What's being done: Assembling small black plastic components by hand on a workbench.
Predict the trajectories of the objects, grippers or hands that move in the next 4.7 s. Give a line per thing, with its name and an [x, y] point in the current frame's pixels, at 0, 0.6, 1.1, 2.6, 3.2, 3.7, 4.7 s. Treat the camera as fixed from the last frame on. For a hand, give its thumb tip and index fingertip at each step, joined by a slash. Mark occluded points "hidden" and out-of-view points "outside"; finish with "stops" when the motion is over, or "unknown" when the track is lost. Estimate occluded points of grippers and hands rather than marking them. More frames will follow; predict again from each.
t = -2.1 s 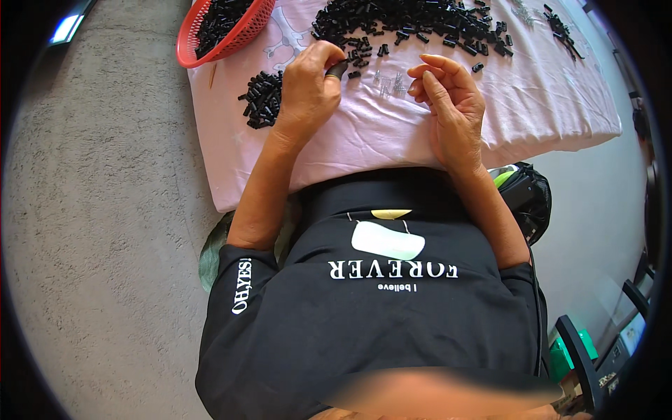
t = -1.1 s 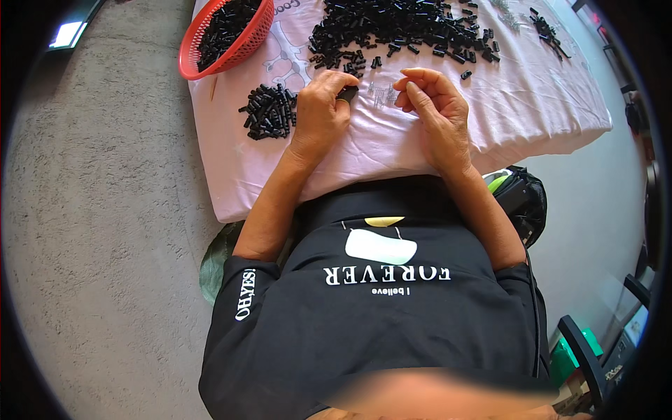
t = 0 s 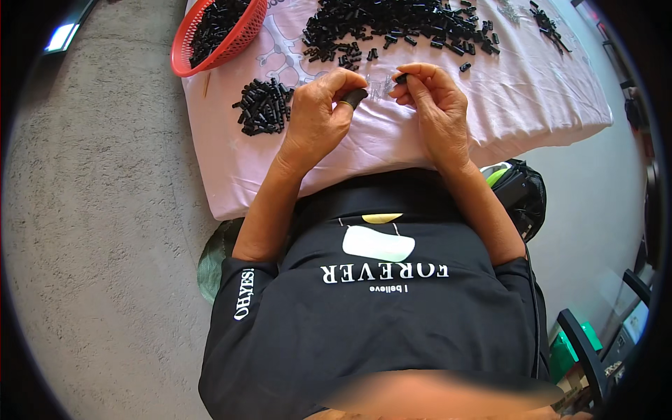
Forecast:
small black plastic insert: hidden [376, 85] [376, 83] [401, 85] [401, 85] [400, 84] [396, 88]
left hand: [351, 96]/[363, 84] [363, 87]/[372, 72] [361, 88]/[375, 73] [362, 96]/[371, 85] [360, 97]/[365, 89] [355, 88]/[359, 82] [371, 80]/[375, 74]

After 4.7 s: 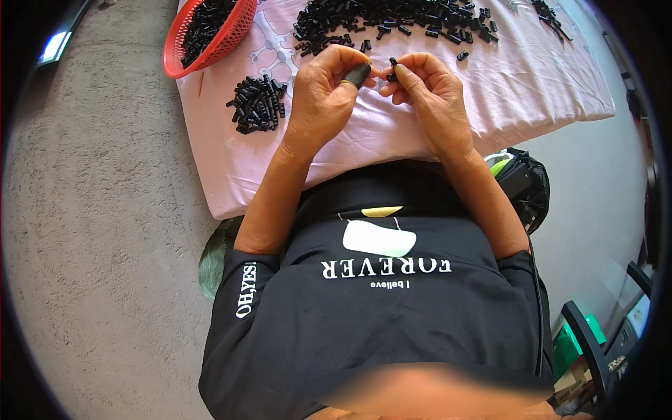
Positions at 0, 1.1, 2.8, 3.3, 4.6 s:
small black plastic sleeve: [394, 65] [389, 65] [387, 72] [387, 75] [389, 81]
left hand: [364, 70]/[368, 64] [380, 84]/[380, 70] [368, 83]/[374, 70] [358, 89]/[373, 76] [369, 89]/[378, 81]

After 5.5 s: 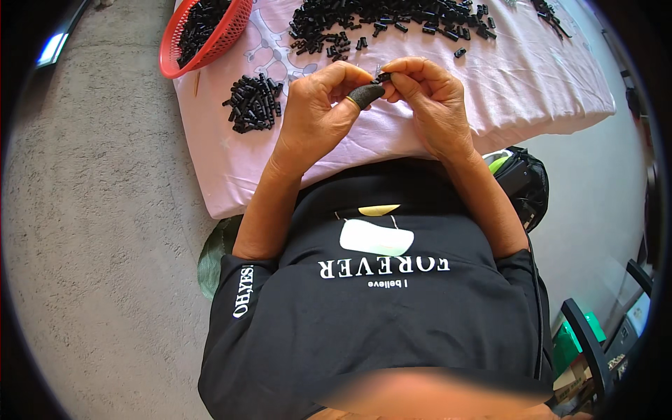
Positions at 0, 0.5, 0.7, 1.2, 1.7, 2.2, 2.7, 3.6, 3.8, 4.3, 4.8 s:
small black plastic sleeve: [383, 77] [385, 76] [386, 77] [386, 78] [388, 79] [385, 81] [384, 83] [388, 86] [390, 90] [388, 95] [388, 101]
small black plastic insert: [375, 82] [375, 79] [376, 80] [378, 81] [381, 82] [379, 83] [381, 87] [385, 94] [388, 99] [388, 104] [388, 109]
left hand: [372, 91]/[370, 83] [364, 91]/[375, 85] [366, 89]/[375, 87] [373, 90]/[374, 90] [376, 93]/[373, 86] [369, 96]/[371, 92] [365, 96]/[371, 93] [384, 104]/[373, 91] [386, 104]/[381, 79] [380, 111]/[392, 81] [384, 114]/[391, 87]
right hand: [393, 77]/[382, 68] [392, 80]/[382, 68] [392, 82]/[382, 68] [394, 81]/[380, 70] [395, 82]/[381, 69] [394, 83]/[380, 72] [391, 84]/[377, 75] [396, 80]/[379, 74] [396, 80]/[380, 68] [393, 85]/[381, 68] [393, 92]/[381, 83]

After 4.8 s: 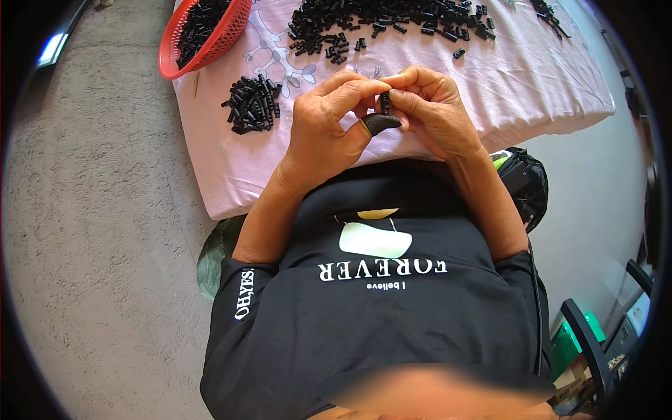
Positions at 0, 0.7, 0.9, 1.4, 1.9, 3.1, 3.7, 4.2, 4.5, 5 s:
small black plastic sleeve: [385, 102] [343, 86] hidden hidden hidden hidden hidden hidden hidden hidden
small black plastic insert: [385, 110] [345, 91] hidden hidden hidden hidden hidden hidden hidden hidden
left hand: [381, 115]/[388, 88] [345, 98]/[344, 75] [289, 98]/[282, 80] [282, 100]/[286, 84] [336, 82]/[352, 65] [363, 85]/[365, 78] [365, 86]/[368, 82] [349, 76]/[349, 77] [336, 83]/[339, 73] [364, 88]/[373, 80]
right hand: [391, 93]/[378, 84] [406, 74]/[384, 61] [407, 71]/[385, 60] [411, 70]/[390, 59] [431, 62]/[417, 47] [376, 85]/[376, 80] [381, 84]/[375, 75] [393, 77]/[384, 67] [401, 72]/[393, 66] [416, 75]/[403, 67]

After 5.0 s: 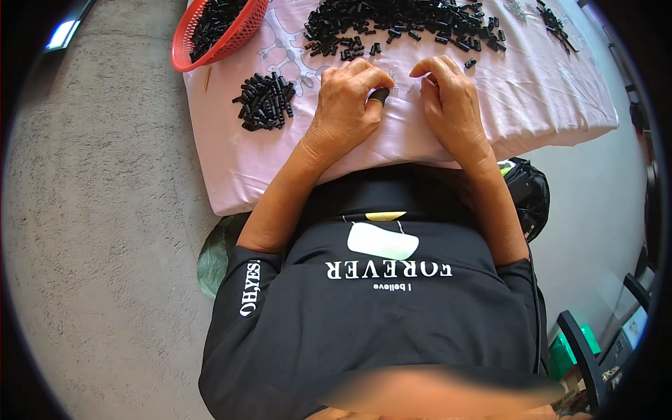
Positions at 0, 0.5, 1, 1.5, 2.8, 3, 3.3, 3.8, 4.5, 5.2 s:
left hand: [377, 92]/[387, 85] [372, 95]/[385, 85] [367, 93]/[381, 82] [373, 93]/[378, 86] [376, 91]/[379, 85] [375, 92]/[380, 86] [376, 92]/[386, 84] [383, 88]/[392, 80] [389, 81]/[395, 72] [375, 74]/[390, 64]
right hand: [429, 82]/[417, 74] [428, 84]/[415, 77] [422, 88]/[407, 82] [415, 95]/[405, 94] [412, 92]/[401, 85] [411, 91]/[402, 85] [412, 88]/[405, 82] [408, 85]/[408, 81] [414, 81]/[416, 79] [416, 80]/[413, 73]

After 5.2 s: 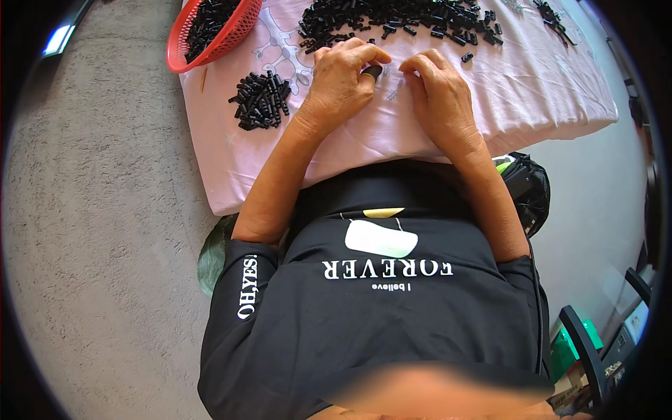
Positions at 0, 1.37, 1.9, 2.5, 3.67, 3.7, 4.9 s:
left hand: [370, 70]/[384, 60] [391, 74]/[401, 61] [388, 73]/[395, 63] [367, 69]/[373, 61] [345, 86]/[353, 74] [346, 85]/[354, 74] [380, 41]/[382, 35]
right hand: [412, 75]/[408, 68] [411, 71]/[412, 67] [410, 69]/[413, 68] [404, 72]/[404, 68] [421, 86]/[415, 85] [422, 86]/[416, 85] [448, 73]/[457, 62]

